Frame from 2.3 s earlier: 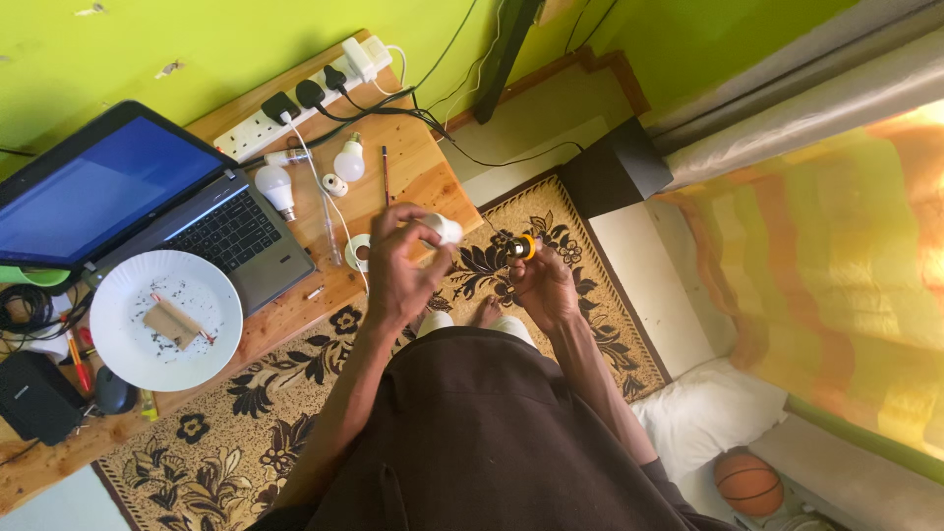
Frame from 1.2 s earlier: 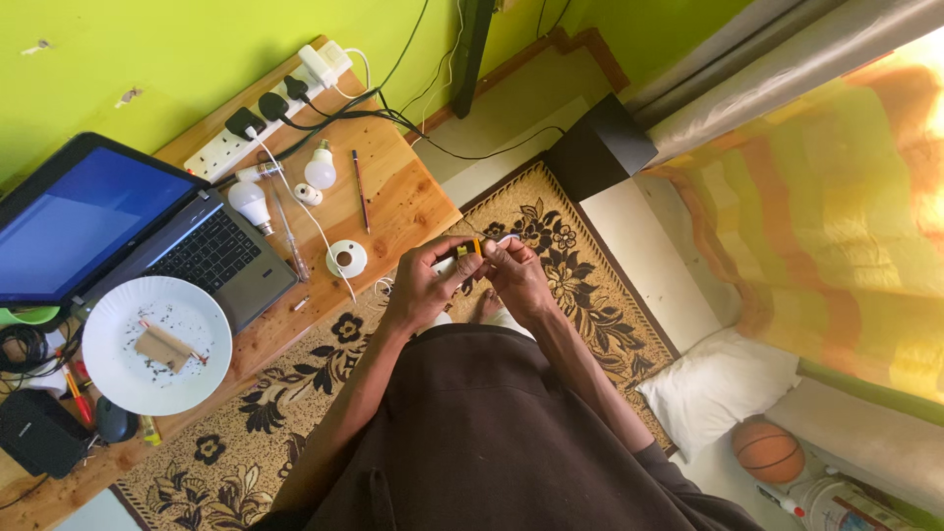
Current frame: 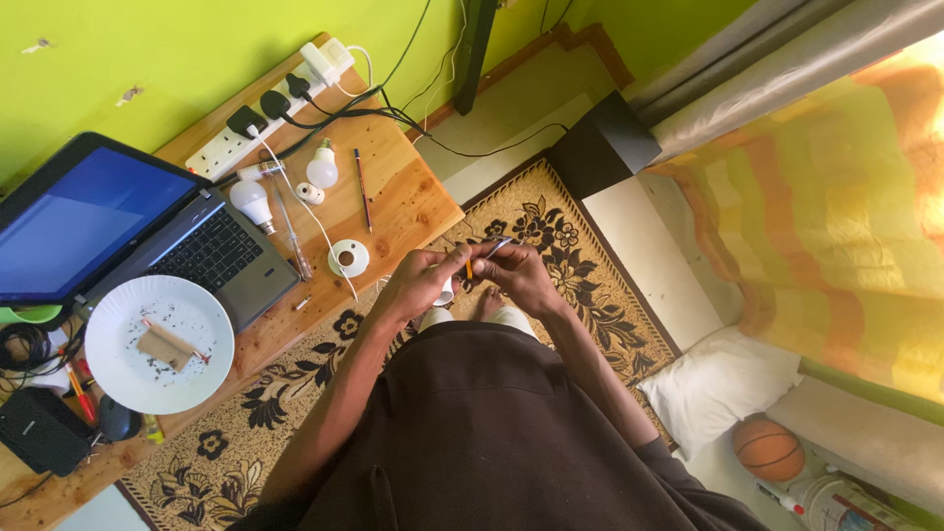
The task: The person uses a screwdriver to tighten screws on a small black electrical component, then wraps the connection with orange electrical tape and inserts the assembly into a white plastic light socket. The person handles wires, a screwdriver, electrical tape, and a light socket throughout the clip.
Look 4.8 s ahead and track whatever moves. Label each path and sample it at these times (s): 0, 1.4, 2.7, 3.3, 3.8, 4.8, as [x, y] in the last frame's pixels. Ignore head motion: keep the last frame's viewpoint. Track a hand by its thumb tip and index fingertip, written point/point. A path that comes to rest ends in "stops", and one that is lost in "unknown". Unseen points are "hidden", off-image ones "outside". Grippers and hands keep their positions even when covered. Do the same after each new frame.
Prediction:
white plastic light socket shell: [443, 292] [465, 243] [456, 262] [453, 248] [463, 243] [466, 238]
black socket component with orange ring and short wire: [469, 265] [488, 246] [479, 259] [476, 249] [485, 244] [487, 241]
left hand: [467, 250]/[460, 286] [471, 253]/[463, 235] [449, 235]/[450, 276] [458, 256]/[450, 244] [465, 262]/[457, 235] [462, 258]/[461, 224]
right hand: [478, 267]/[468, 254] [498, 250]/[494, 241] [492, 260]/[488, 256] [487, 249]/[485, 243] [495, 244]/[491, 238] [498, 239]/[494, 234]

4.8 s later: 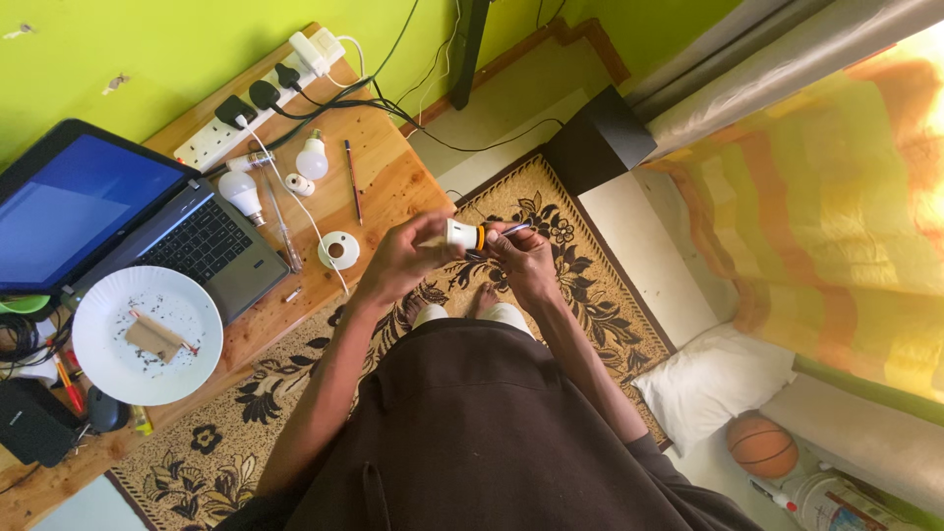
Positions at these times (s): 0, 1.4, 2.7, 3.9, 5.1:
left hand: [456, 255]/[456, 221] [459, 247]/[449, 247] [471, 260]/[439, 220] [460, 240]/[458, 247] [458, 234]/[463, 251]

